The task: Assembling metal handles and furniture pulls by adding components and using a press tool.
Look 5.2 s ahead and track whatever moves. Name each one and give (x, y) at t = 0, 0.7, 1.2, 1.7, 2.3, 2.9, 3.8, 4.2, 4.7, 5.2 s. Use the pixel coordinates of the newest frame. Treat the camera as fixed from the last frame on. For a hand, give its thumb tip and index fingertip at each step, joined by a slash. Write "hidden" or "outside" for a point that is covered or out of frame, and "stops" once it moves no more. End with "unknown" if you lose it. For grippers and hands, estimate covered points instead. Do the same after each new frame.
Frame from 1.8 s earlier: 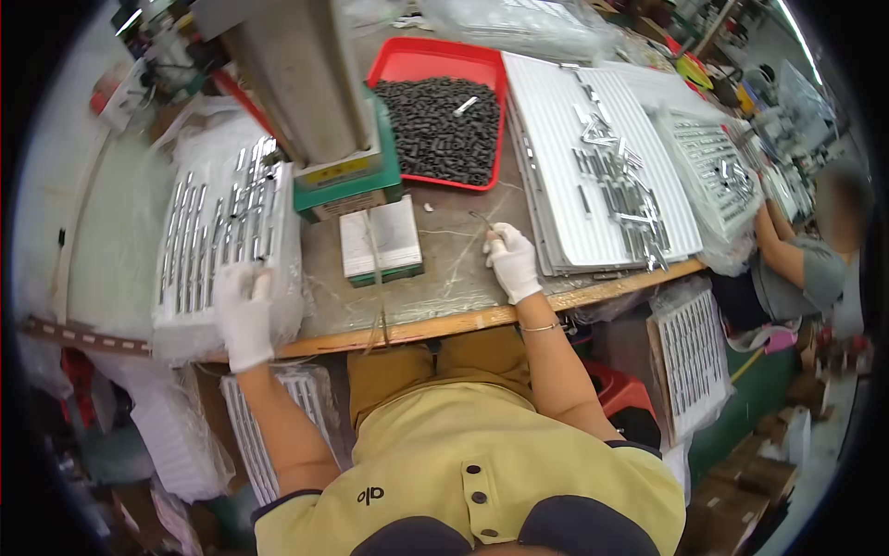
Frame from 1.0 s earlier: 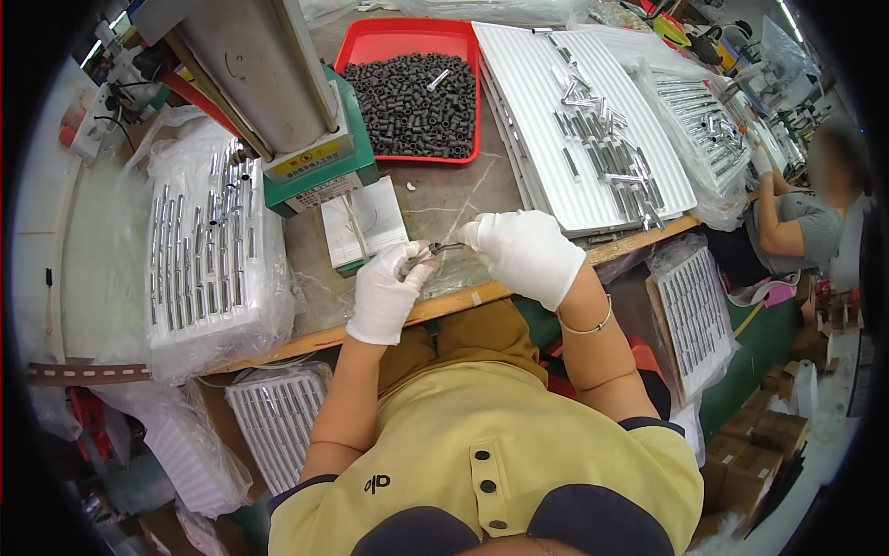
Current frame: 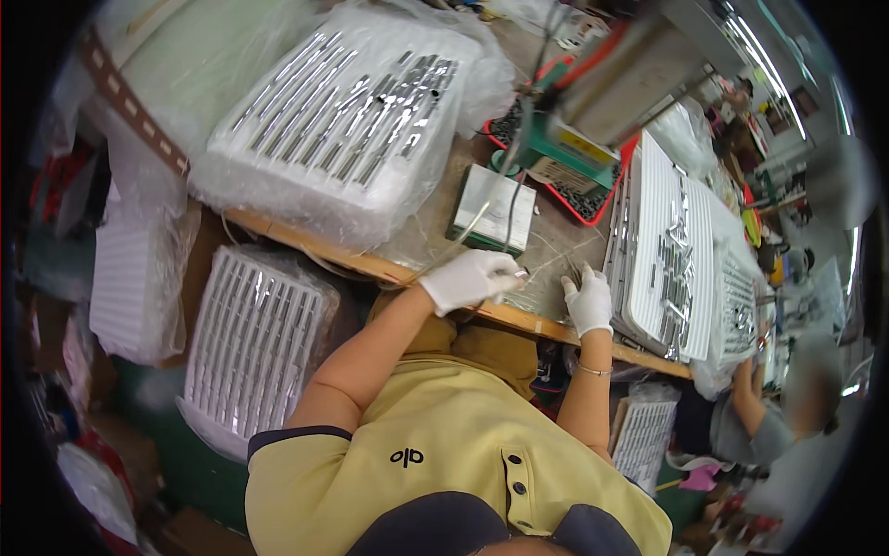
short chrome tube: (515, 272) (535, 281) (548, 286) stops
grey press cables: (468, 234) (468, 234) (481, 187) (482, 163) (476, 163) (437, 220) (457, 186) (453, 168) (497, 193) (497, 193)
red tie wire: hidden hidden (530, 151) (497, 152) (495, 169) (481, 175) (477, 176) (484, 191) stops
left hand: (523, 283)/(518, 283) (519, 289)/(523, 267) (463, 236)/(472, 216) (449, 192)/(444, 174) (472, 206)/(473, 184) (432, 319)/(389, 291) (434, 254)/(436, 224) (432, 192)/(438, 174) (442, 230)/(447, 207) (447, 238)/(444, 210)
right hand: (572, 276)/(587, 264) (571, 279)/(576, 277) (582, 161)/(582, 137) (536, 133)/(553, 120) (506, 145)/(519, 144) (501, 158)/(515, 142) (491, 151)/(509, 144) (523, 166)/(532, 158) (533, 212)/(529, 207) (525, 225)/(526, 229)

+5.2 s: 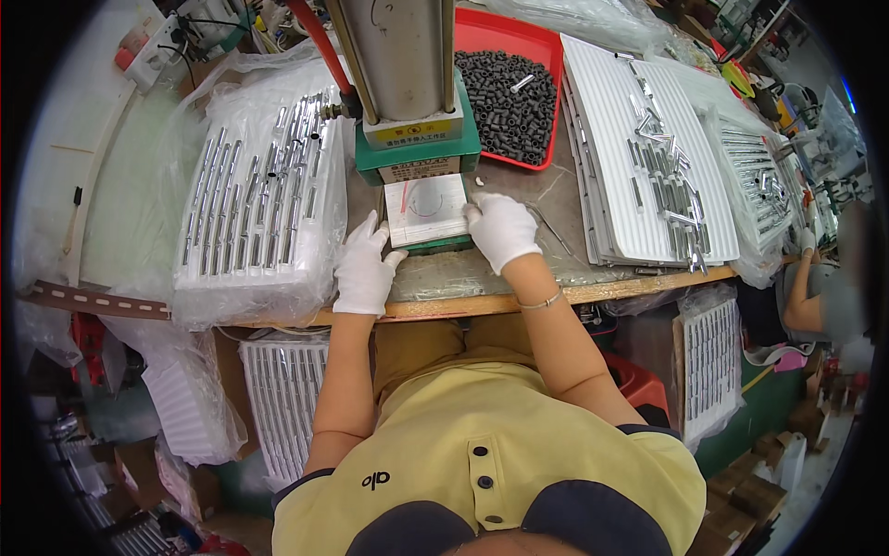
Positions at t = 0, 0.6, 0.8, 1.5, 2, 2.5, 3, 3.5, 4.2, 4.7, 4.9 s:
left hand: (402, 255)/(387, 230) (400, 255)/(387, 231) (410, 269)/(397, 238) (387, 259)/(382, 249) (393, 270)/(373, 258) (385, 267)/(373, 254) (384, 259)/(366, 243) (385, 258)/(372, 238) (407, 251)/(397, 230) (394, 257)/(386, 231) (412, 274)/(394, 239)
right hand: (470, 205)/(477, 206) (473, 222)/(480, 229) (490, 173)/(483, 169) (478, 177)/(472, 183) (481, 158)/(470, 159) (454, 145)/(450, 146) (449, 150)/(456, 148) (451, 154)/(456, 157) (474, 143)/(475, 147) (465, 153)/(469, 155) (488, 143)/(480, 147)

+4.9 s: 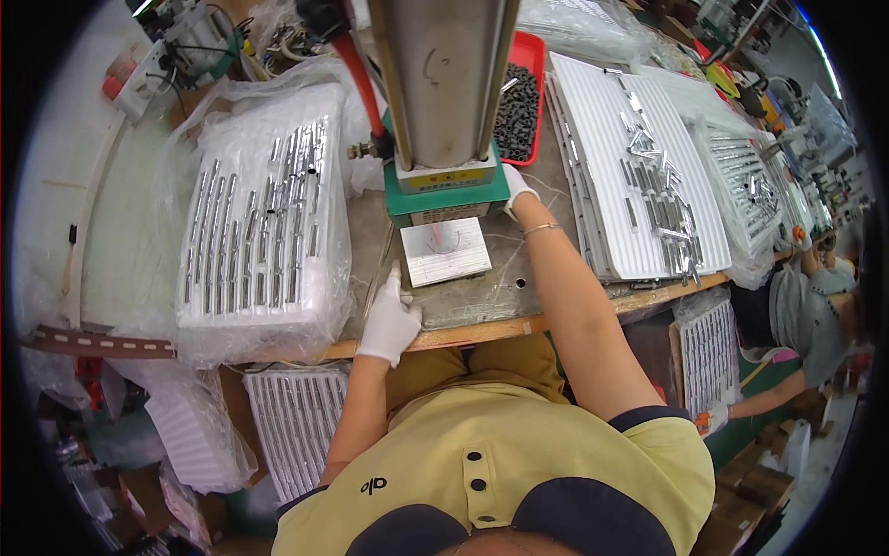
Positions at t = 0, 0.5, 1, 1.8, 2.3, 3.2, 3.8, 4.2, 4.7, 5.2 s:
grey press cables: (385, 254) (399, 267) (383, 206) (384, 300) (393, 292) (390, 283) (404, 267) (395, 274) (390, 270) (391, 268)
left hand: (415, 302)/(394, 268) (440, 307)/(399, 263) (369, 212)/(383, 214) (374, 385)/(374, 381) (421, 323)/(405, 314) (374, 328)/(367, 318) (382, 333)/(373, 330) (390, 344)/(371, 327) (379, 326)/(376, 319) (380, 329)/(377, 320)
right hand: (483, 166)/(475, 170) (489, 239)/(498, 225) (482, 234)/(488, 214) (424, 324)/(426, 317) (390, 275)/(390, 299) (380, 287)/(380, 299) (549, 302)/(534, 313) (588, 284)/(572, 305) (586, 278)/(568, 299) (587, 278)/(564, 298)

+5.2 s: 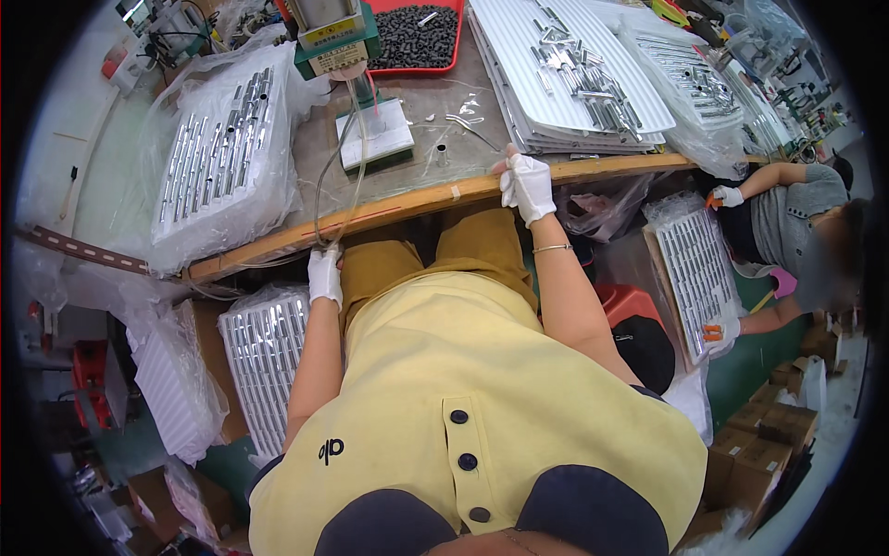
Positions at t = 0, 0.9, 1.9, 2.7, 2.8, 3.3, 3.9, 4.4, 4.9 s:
grey press cables: (338, 181) (337, 181) (335, 182) (334, 179) (331, 179) (339, 186) (323, 150) (341, 136) (344, 126)
left hand: (335, 244)/(333, 239) (337, 241)/(336, 238) (327, 255)/(327, 252) (340, 255)/(335, 249) (338, 254)/(335, 250) (356, 264)/(350, 256) (312, 173)/(314, 154) (343, 170)/(344, 165) (345, 164)/(348, 155)
right hand: (513, 147)/(496, 173) (510, 148)/(495, 169) (507, 148)/(493, 168) (505, 151)/(491, 163) (505, 151)/(491, 164) (508, 149)/(495, 168) (509, 152)/(498, 168) (513, 150)/(504, 166) (475, 114)/(476, 126)

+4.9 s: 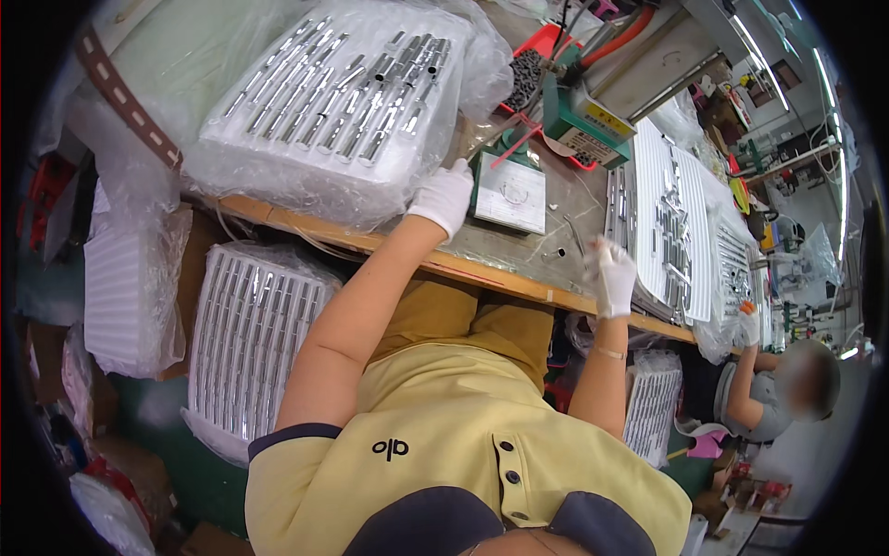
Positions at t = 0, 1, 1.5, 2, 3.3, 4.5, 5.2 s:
grey press cables: (469, 150) (488, 140) (507, 134) (505, 138) (503, 142) hidden (508, 171)
red tie wire: (514, 146) (514, 146) (519, 142) (523, 144) (512, 142) (503, 150) (481, 138)
left hand: (458, 194)/(462, 185) (479, 153)/(478, 145) (502, 138)/(497, 135) (498, 143)/(491, 141) (506, 142)/(509, 130) (501, 130)/(501, 112) (478, 232)/(478, 183)
right hand: (601, 239)/(591, 246) (521, 164)/(540, 148) (535, 169)/(540, 171) (550, 136)/(550, 138) (512, 152)/(516, 138) (533, 166)/(545, 149) (582, 292)/(586, 277)

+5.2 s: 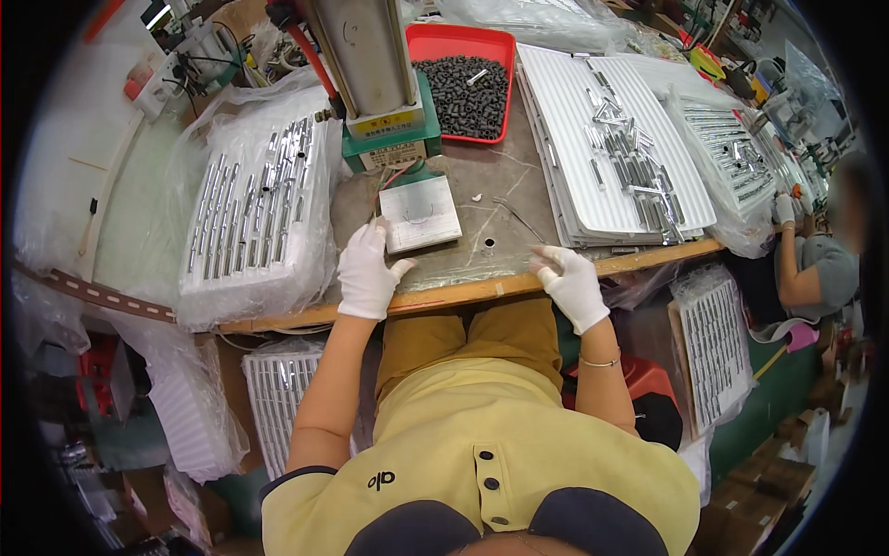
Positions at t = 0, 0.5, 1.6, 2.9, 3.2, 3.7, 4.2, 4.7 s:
metal tweezers: (520, 220) (520, 220) hidden (536, 240) (542, 235) (522, 233) (531, 234) (531, 234)
short chrome tube: (476, 78) (476, 78) (476, 78) (476, 78) (480, 77) (537, 106) (524, 177) (504, 266)
left hand: (409, 263)/(384, 223) (406, 250)/(383, 221) (384, 254)/(361, 220) (497, 92)/(483, 83) (484, 84)/(469, 80) (529, 115)/(526, 117) (536, 309)/(520, 309) (496, 282)/(491, 277)
right hand: (533, 270)/(536, 251) (450, 242)/(466, 210) (493, 192)/(505, 172) (535, 256)/(544, 228) (539, 262)/(546, 231) (520, 258)/(533, 228) (599, 250)/(548, 237) (506, 274)/(501, 264)

